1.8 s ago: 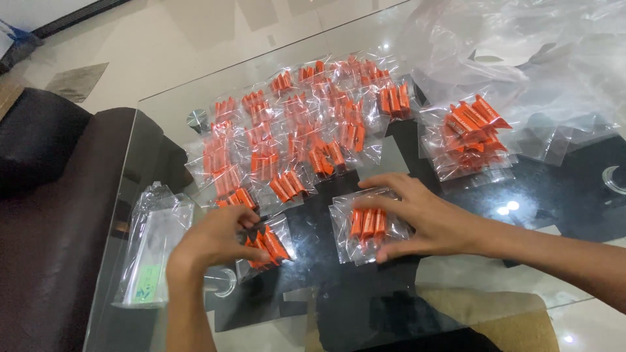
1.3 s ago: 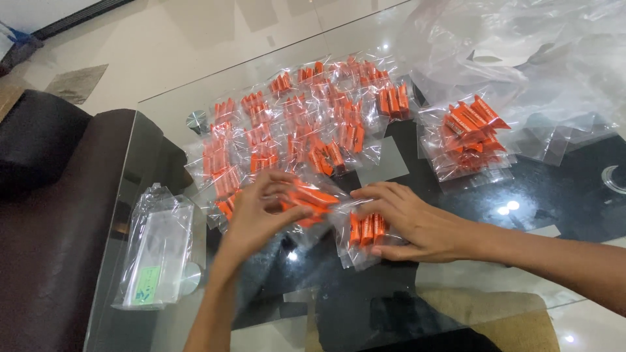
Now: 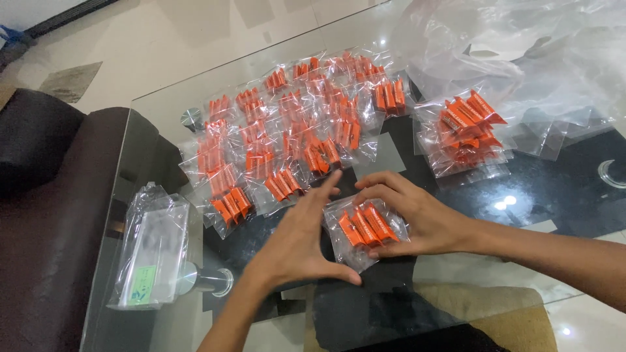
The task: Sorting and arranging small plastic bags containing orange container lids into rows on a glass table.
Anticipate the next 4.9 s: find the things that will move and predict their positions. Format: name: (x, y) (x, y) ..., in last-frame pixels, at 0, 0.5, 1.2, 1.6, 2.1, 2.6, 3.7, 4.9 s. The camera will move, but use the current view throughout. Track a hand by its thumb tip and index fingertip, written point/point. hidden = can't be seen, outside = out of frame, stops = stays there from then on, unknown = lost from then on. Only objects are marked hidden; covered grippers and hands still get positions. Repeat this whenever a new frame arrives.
clear bag of orange lids: (231, 205) (231, 205) (231, 205) (231, 205) (234, 205) (253, 173) (363, 208) hidden
clear bag of orange lids: (283, 185) (283, 185) (283, 185) (283, 185) (283, 185) (283, 185) (283, 185) (345, 211)
left hand: (362, 294)/(339, 172) (347, 260)/(348, 189) (353, 256)/(345, 181) (347, 276)/(320, 168) (235, 206)/(201, 184) (242, 171)/(225, 161) (353, 228)/(332, 190) (339, 236)/(323, 183)
right hand: (370, 259)/(356, 201) (371, 253)/(360, 199) (369, 244)/(359, 194) (365, 257)/(351, 190) (368, 261)/(354, 196) (364, 244)/(354, 201) (368, 233)/(358, 186) (374, 272)/(365, 198)

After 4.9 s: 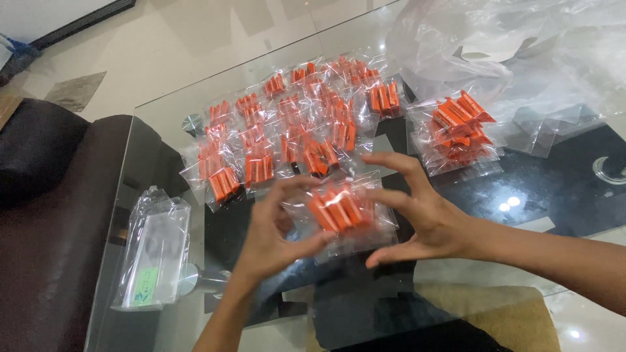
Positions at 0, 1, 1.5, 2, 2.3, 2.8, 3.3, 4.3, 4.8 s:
clear bag of orange lids: (337, 208) (356, 203) (356, 207) (362, 164) (377, 146) (384, 140) stops
left hand: (335, 234)/(318, 184) (352, 249)/(332, 180) (352, 263)/(335, 175) (364, 206)/(339, 144) (376, 195)/(355, 130) (387, 202)/(356, 126) (353, 203)/(336, 121) (335, 155)/(334, 125) (311, 168)/(307, 138)
right hand: (369, 269)/(359, 196) (364, 232)/(353, 182) (358, 262)/(341, 230) (377, 172)/(348, 168) (390, 160)/(361, 149) (390, 174)/(365, 147) (378, 218)/(358, 149) (369, 112)/(351, 71) (355, 97)/(333, 80)

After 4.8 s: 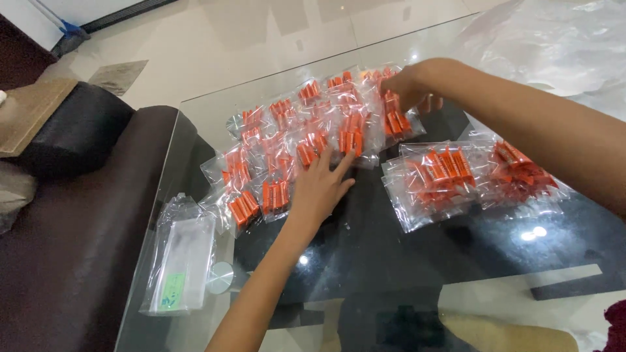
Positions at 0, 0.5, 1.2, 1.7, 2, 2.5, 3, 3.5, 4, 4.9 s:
clear bag of orange lids: (275, 196) (275, 196) (295, 207) (358, 254) (357, 252) (357, 252) (357, 252) hidden hidden hidden
clear bag of orange lids: (244, 207) (243, 210) (237, 239) (237, 239) (237, 239) (248, 246) (287, 251) (367, 267) (369, 264) (375, 267)
left hand: (351, 180)/(352, 150) (260, 224)/(229, 182) (312, 232)/(289, 195) (358, 255)/(352, 217) (270, 235)/(249, 189) (256, 266)/(235, 216) (286, 227)/(269, 224) (366, 249)/(358, 214) (370, 242)/(366, 218) (353, 277)/(350, 217)
right hand: (405, 114)/(382, 94) (388, 94)/(365, 72) (413, 276)/(395, 274) (403, 284)/(381, 266) (404, 279)/(388, 269) (406, 277)/(391, 269) (406, 276)/(392, 269) (404, 277)/(387, 265) (408, 272)/(384, 259) (403, 282)/(382, 266)

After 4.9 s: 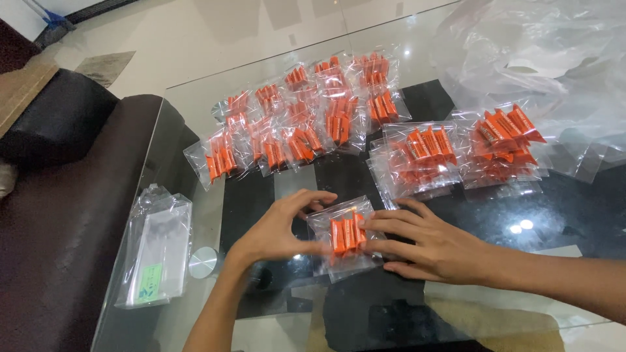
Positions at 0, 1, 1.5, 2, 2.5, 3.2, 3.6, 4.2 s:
clear bag of orange lids: (347, 235) (359, 245) (359, 243) (362, 245) (364, 245) (369, 251) hidden hidden
clear bag of orange lids: (220, 161) (220, 161) (220, 161) (220, 161) (228, 160) (349, 226) (361, 239) (363, 246)
left hand: (335, 259)/(334, 200) (333, 254)/(333, 213) (330, 238)/(332, 214) (212, 162)/(178, 148) (227, 164)/(218, 164) (334, 226)/(324, 202) (354, 236)/(328, 237) (332, 216)/(307, 177)
right hand: (386, 264)/(365, 248) (385, 269)/(361, 249) (385, 271)/(360, 261) (385, 279)/(366, 255) (386, 272)/(369, 254) (389, 272)/(376, 250) (392, 254)/(370, 250) (390, 261)/(368, 253)

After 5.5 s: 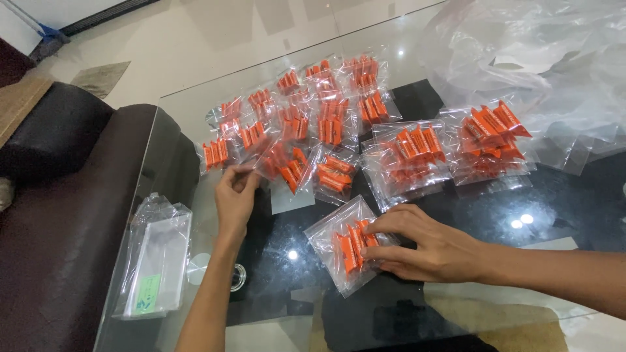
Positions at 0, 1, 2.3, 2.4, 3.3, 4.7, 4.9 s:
clear bag of orange lids: (271, 158) (363, 237) (357, 243) (356, 241) (367, 251) hidden hidden
clear bag of orange lids: (335, 174) (335, 174) (306, 177) (288, 175) (341, 233) (463, 244) (508, 227)
left hand: (258, 172)/(254, 170) (335, 225)/(326, 219) (288, 173)/(284, 171) (266, 168)/(260, 165) (324, 214)/(317, 201) (446, 287)/(427, 218) (480, 266)/(472, 200)
right hand: (382, 260)/(362, 254) (394, 244)/(372, 237) (384, 256)/(367, 236) (382, 255)/(367, 234) (381, 287)/(369, 245) (479, 286)/(466, 261) (516, 277)/(510, 250)

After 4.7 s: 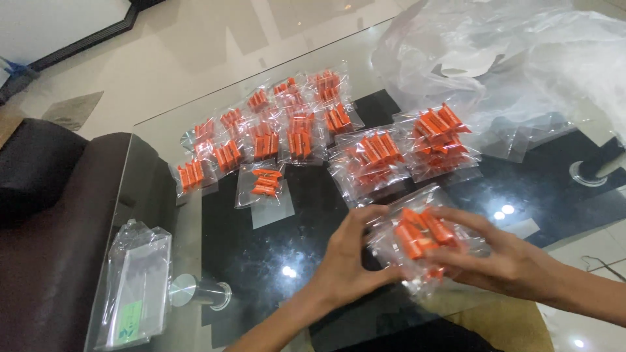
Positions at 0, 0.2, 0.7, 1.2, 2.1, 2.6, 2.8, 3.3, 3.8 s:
clear bag of orange lids: hidden hidden hidden hidden (421, 217) (434, 214) (423, 215) (412, 220) (400, 224)
clear bag of orange lids: (423, 233) (461, 213) (451, 188) (453, 186) (466, 198) (480, 191) (470, 187) (463, 189) (442, 195)
left hand: (408, 273)/(387, 212) (439, 251)/(424, 191) (447, 239)/(454, 223) (440, 236)/(438, 221) (427, 235)/(417, 203) (427, 235)/(405, 222) (415, 241)/(397, 222) (393, 260)/(402, 216) (373, 256)/(383, 222)
right hand: (443, 270)/(426, 247) (475, 258)/(464, 233) (465, 232)/(451, 203) (455, 242)/(449, 200) (475, 245)/(462, 211) (490, 257)/(476, 200) (485, 249)/(465, 196) (504, 235)/(477, 187) (474, 243)/(459, 190)

